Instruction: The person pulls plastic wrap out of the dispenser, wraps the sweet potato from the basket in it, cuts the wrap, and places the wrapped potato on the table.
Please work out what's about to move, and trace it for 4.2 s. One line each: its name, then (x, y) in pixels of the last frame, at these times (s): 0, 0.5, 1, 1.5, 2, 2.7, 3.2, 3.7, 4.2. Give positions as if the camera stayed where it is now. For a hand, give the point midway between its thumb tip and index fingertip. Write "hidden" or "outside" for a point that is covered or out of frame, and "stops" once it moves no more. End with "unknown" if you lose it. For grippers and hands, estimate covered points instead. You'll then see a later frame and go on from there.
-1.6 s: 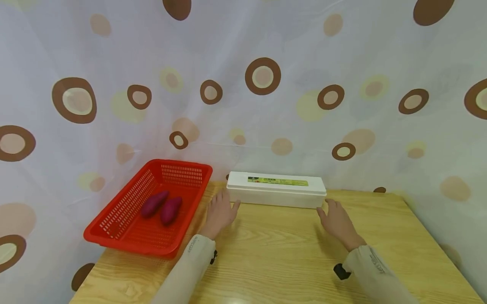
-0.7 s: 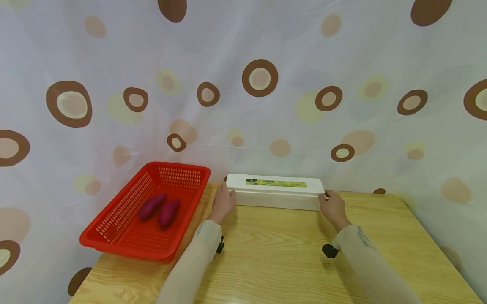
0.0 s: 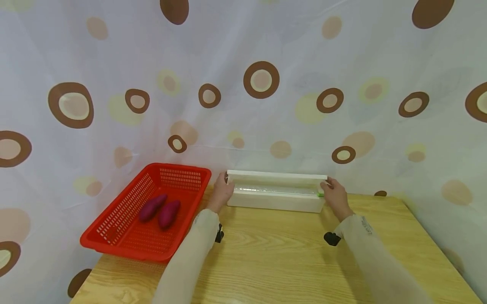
left hand: (238, 176) (239, 176) (240, 176) (246, 178) (249, 181) stops
right hand: (327, 178) (324, 175) (319, 176) (312, 182) (308, 184) (307, 187) (301, 184) (298, 188) (295, 186)

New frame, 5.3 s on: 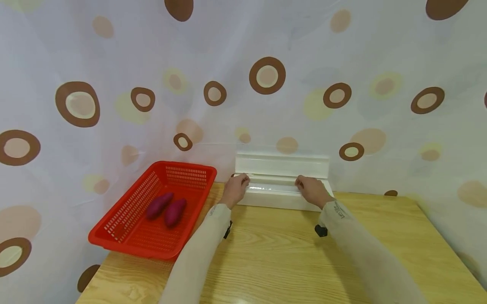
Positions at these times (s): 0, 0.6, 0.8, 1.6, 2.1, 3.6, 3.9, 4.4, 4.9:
clear plastic wrap sheet: (277, 188) (278, 188) (278, 188) (279, 186) (280, 185) (280, 174) (280, 173) (282, 170) (282, 169)
left hand: (255, 180) (254, 180) (254, 180) (254, 179) (255, 175) (251, 159) (250, 155) (249, 150) (247, 146)
right hand: (300, 184) (309, 187) (311, 187) (313, 181) (314, 179) (323, 162) (324, 158) (327, 152) (330, 148)

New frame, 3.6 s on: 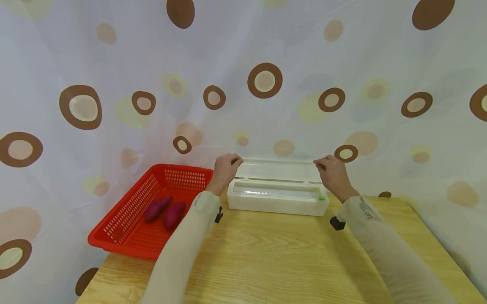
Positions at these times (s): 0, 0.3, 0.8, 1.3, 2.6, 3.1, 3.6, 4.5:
clear plastic wrap sheet: (278, 176) (278, 174) (279, 171) (280, 170) (278, 174) (277, 196) (272, 235) (274, 242)
left hand: (249, 161) (249, 157) (248, 152) (246, 148) (238, 157) (232, 193) (230, 248) (234, 274)
right hand: (318, 163) (320, 159) (322, 154) (326, 150) (331, 158) (331, 197) (318, 253) (317, 283)

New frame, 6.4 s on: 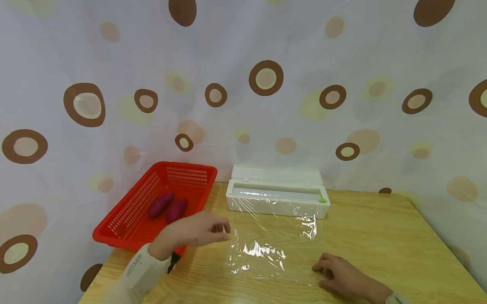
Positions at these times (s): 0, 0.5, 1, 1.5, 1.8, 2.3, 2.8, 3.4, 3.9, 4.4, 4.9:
purple sweet potato: (177, 209) (177, 209) (176, 210) (178, 210) (179, 210) (181, 192) (214, 193) (262, 239) (279, 260) stops
left hand: (234, 234) (196, 193) (192, 201) (192, 206) (194, 207) (197, 188) (225, 192) (268, 237) (282, 258) stops
right hand: (316, 271) (316, 271) (316, 271) (316, 270) (316, 271) (316, 270) (315, 270) (315, 271) (315, 271) (317, 274) (309, 278)

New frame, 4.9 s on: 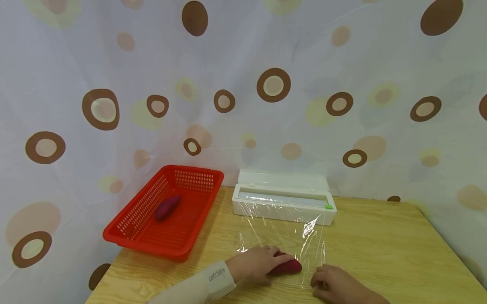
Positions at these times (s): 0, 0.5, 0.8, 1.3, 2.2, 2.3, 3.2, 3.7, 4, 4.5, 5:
clear plastic wrap sheet: (283, 239) (281, 236) (281, 234) (281, 229) (280, 226) (280, 226) (282, 225) (282, 225) (282, 225) (282, 223) (282, 220)
purple sweet potato: (285, 265) (285, 265) (285, 265) (285, 262) (280, 253) (280, 253) (281, 252) (276, 250) (278, 250) (279, 246) (279, 242)
left hand: (287, 266) (288, 266) (288, 262) (289, 258) (280, 250) (280, 249) (276, 246) (271, 243) (271, 239) (272, 234) (274, 232)
right hand: (315, 285) (315, 266) (314, 258) (311, 248) (292, 253) (293, 252) (294, 243) (288, 248) (289, 251) (290, 246) (290, 240)

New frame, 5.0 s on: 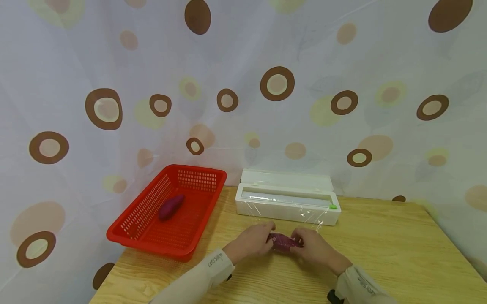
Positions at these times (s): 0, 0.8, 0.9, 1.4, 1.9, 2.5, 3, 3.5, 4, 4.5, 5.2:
clear plastic wrap sheet: (286, 220) (287, 218) (287, 217) (287, 215) (287, 213) (287, 210) (287, 210) (288, 210) (288, 211) (288, 211) (293, 214)
purple sweet potato: (283, 242) (283, 237) (283, 236) (284, 231) (285, 227) (285, 222) (285, 221) (285, 222) (285, 224) (285, 224) (289, 226)
left hand: (278, 232) (278, 232) (277, 232) (279, 225) (276, 223) (280, 219) (280, 217) (278, 218) (278, 215) (277, 217) (287, 216)
right hand: (294, 241) (293, 235) (293, 235) (296, 226) (296, 223) (300, 217) (297, 218) (297, 218) (297, 221) (296, 222) (328, 205)

